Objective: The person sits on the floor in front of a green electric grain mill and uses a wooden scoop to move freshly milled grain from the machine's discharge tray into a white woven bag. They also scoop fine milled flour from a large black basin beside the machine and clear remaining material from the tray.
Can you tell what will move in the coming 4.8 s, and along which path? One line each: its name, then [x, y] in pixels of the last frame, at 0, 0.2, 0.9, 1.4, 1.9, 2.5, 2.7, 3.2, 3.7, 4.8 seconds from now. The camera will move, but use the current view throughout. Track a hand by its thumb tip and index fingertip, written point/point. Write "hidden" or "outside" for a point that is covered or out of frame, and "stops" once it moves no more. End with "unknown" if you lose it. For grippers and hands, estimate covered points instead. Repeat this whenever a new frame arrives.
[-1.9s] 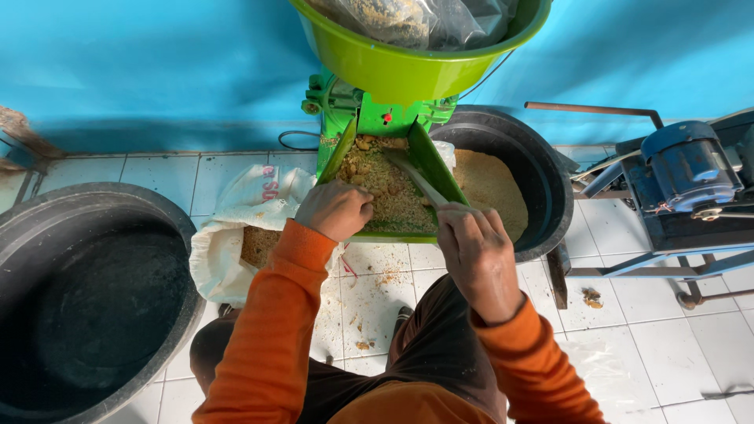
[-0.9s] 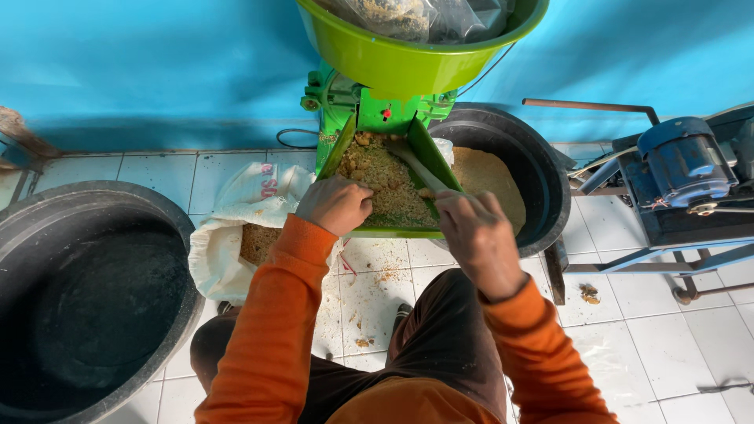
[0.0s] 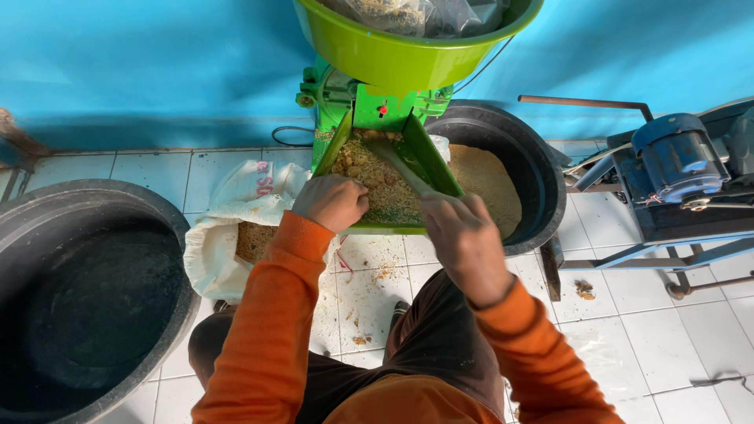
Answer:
wooden spatula: [415, 180] [411, 177] [487, 188] [505, 200] [429, 173] [415, 182] [405, 174] [404, 173] [419, 162] [403, 181]
left hand: [364, 198]/[361, 199] [364, 197]/[359, 197] [336, 205]/[337, 204] [327, 193]/[324, 199] [341, 175]/[345, 174] [345, 194]/[347, 186] [353, 189]/[354, 183] [355, 189]/[358, 177] stops
right hand: [427, 212]/[427, 203] [422, 213]/[425, 205] [583, 227]/[583, 209] [605, 229]/[617, 202] [457, 201]/[465, 189] [430, 207]/[436, 198] [418, 207]/[423, 202] [417, 204]/[422, 201] [434, 186]/[439, 181] [415, 206]/[419, 203]

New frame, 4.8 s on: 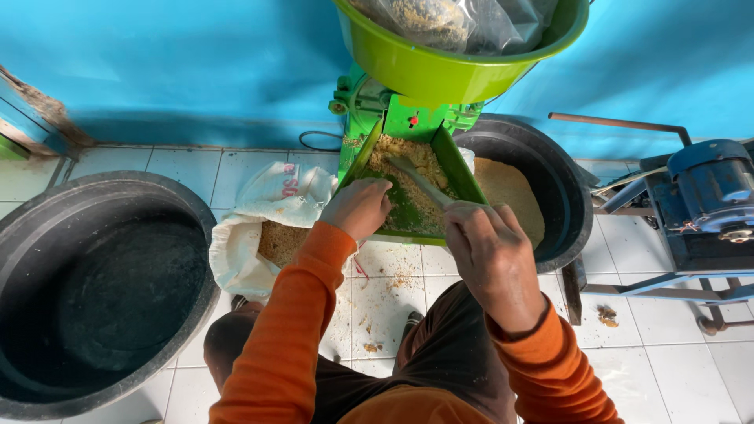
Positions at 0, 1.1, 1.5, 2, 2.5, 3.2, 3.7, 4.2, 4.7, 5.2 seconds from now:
wooden spatula: [434, 192] [424, 181] [423, 180] [428, 204] [430, 188] [500, 216] [480, 202] [465, 197] [454, 192] [456, 190]
left hand: [385, 198]/[386, 187] [383, 199]/[386, 191] [382, 199]/[385, 191] [387, 205]/[380, 213] [387, 203]/[387, 200] [388, 206]/[389, 200] [386, 215]/[390, 210] [388, 212]/[392, 206] [386, 210]/[392, 200] [386, 209]/[391, 197]
right hand: [443, 217]/[448, 214] [434, 215]/[439, 211] [429, 218]/[431, 212] [447, 236]/[455, 228] [435, 217]/[440, 213] [545, 242]/[557, 237] [507, 236]/[516, 234] [472, 219]/[476, 218] stops

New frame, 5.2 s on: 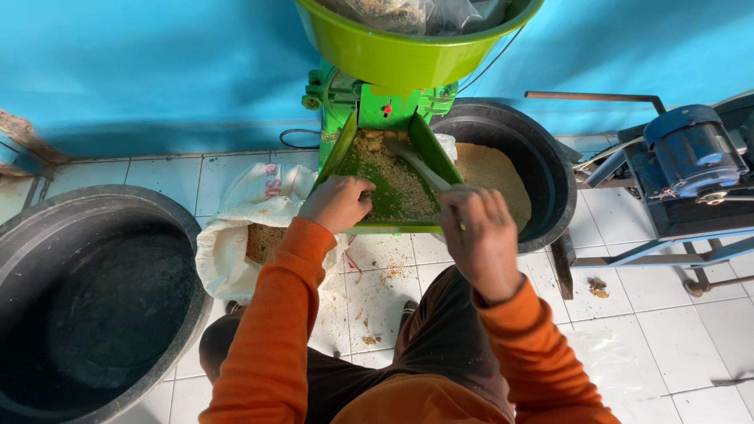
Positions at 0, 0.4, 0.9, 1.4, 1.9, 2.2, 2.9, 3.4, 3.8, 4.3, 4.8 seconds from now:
wooden spatula: [430, 175] [429, 178] [429, 171] [419, 180] [406, 180] [424, 180] [417, 175] [418, 168] [425, 183] [425, 169] [542, 168]
left hand: [367, 201]/[371, 189] [366, 201]/[372, 188] [369, 201]/[373, 189] [363, 202]/[370, 193] [367, 203]/[372, 196] [365, 206]/[371, 199] [367, 201]/[370, 196] [369, 202]/[372, 197] [368, 197]/[368, 194] [367, 200]/[364, 201] [400, 233]/[426, 229]
right hand: [448, 206]/[451, 206] [448, 213]/[451, 211] [443, 199]/[442, 193] [437, 215]/[440, 208] [419, 208]/[421, 203] [442, 215]/[441, 205] [434, 212]/[432, 205] [423, 200]/[422, 192] [449, 221]/[449, 212] [456, 204]/[455, 195] [666, 215]/[672, 195]

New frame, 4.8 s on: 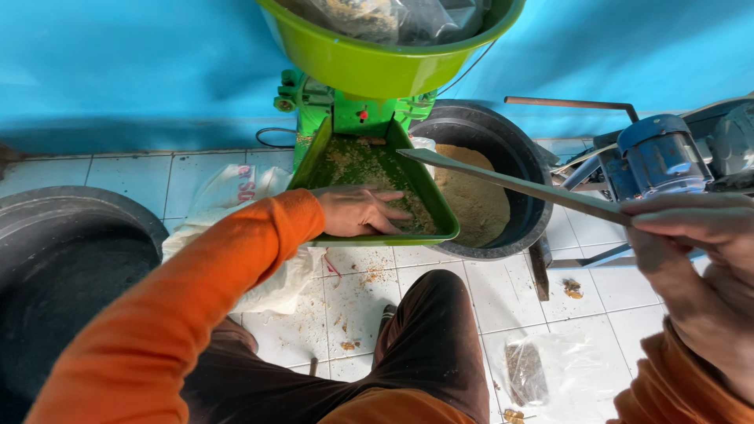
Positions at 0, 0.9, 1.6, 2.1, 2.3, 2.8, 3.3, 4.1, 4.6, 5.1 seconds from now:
wooden spatula: [518, 185] [547, 235] [521, 213] [296, 119] [221, 129] [196, 130] [207, 131] [262, 116] [279, 113] [309, 109]
left hand: [376, 242]/[403, 238] [394, 232]/[417, 228] [359, 191]/[374, 170] [326, 154]/[338, 147] [259, 149]/[279, 147] [246, 142]/[258, 133] [255, 143]/[271, 132] [293, 145]/[299, 139] [300, 146]/[306, 140] [321, 151]/[315, 152]
right hand: [640, 238]/[645, 218] [666, 295]/[675, 294] [621, 225]/[631, 221] [458, 189]/[445, 189] [407, 218]/[402, 235] [324, 230]/[304, 223] [325, 210]/[306, 206] [342, 201]/[331, 178] [346, 189]/[346, 167] [354, 158]/[362, 160]

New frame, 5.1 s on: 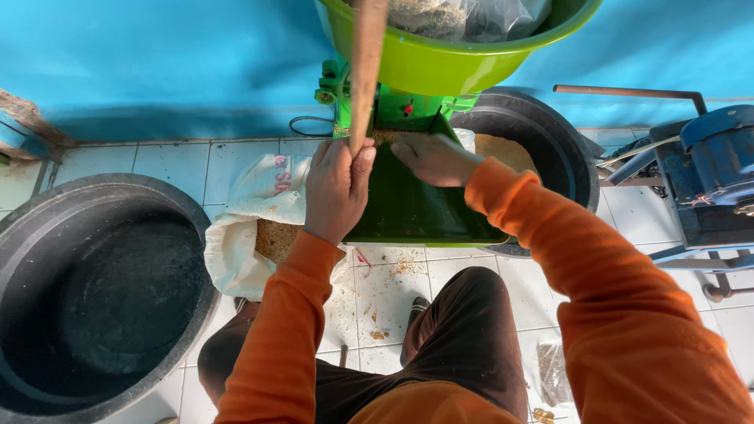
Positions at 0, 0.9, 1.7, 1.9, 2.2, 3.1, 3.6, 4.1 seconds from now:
wooden spatula: [360, 106] [517, 196] [454, 188] [450, 184] [440, 180] [421, 188] [449, 196] [452, 198]
left hand: [372, 150]/[364, 151] [390, 182]/[382, 179] [380, 191]/[387, 185] [379, 192]/[386, 189] [381, 193]/[390, 189] [384, 201]/[383, 203] [384, 201]/[386, 200] [385, 203]/[390, 196]
right hand: [399, 153]/[404, 154] [538, 183]/[574, 175] [467, 209]/[484, 210] [460, 208]/[475, 206] [450, 208]/[462, 201] [438, 224]/[453, 219] [470, 235]/[486, 234] [464, 231]/[479, 228]

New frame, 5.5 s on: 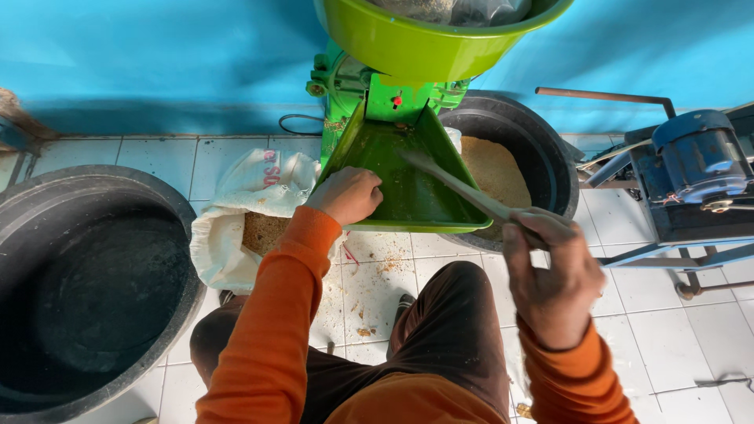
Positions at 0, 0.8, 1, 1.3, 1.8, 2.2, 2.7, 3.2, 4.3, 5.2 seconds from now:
wooden spatula: [467, 192] [481, 174] [482, 166] [461, 185] [411, 175] [412, 165] [430, 169] [434, 175] [428, 176] [463, 193]
left hand: [375, 192]/[372, 194] [359, 160]/[364, 127] [355, 153]/[359, 118] [351, 151]/[354, 118] [357, 158]/[360, 128] [359, 161]/[364, 133] [362, 163]/[365, 145] [362, 165]/[363, 148] [371, 179]/[365, 180] [370, 179]/[363, 181]
right hand: [508, 229]/[528, 223] [564, 209]/[581, 212] [554, 209]/[566, 210] [535, 204]/[547, 204] [419, 217]/[426, 208] [420, 205]/[424, 195] [442, 209]/[444, 195] [457, 217]/[457, 203] [441, 218]/[442, 208] [485, 230]/[492, 222]

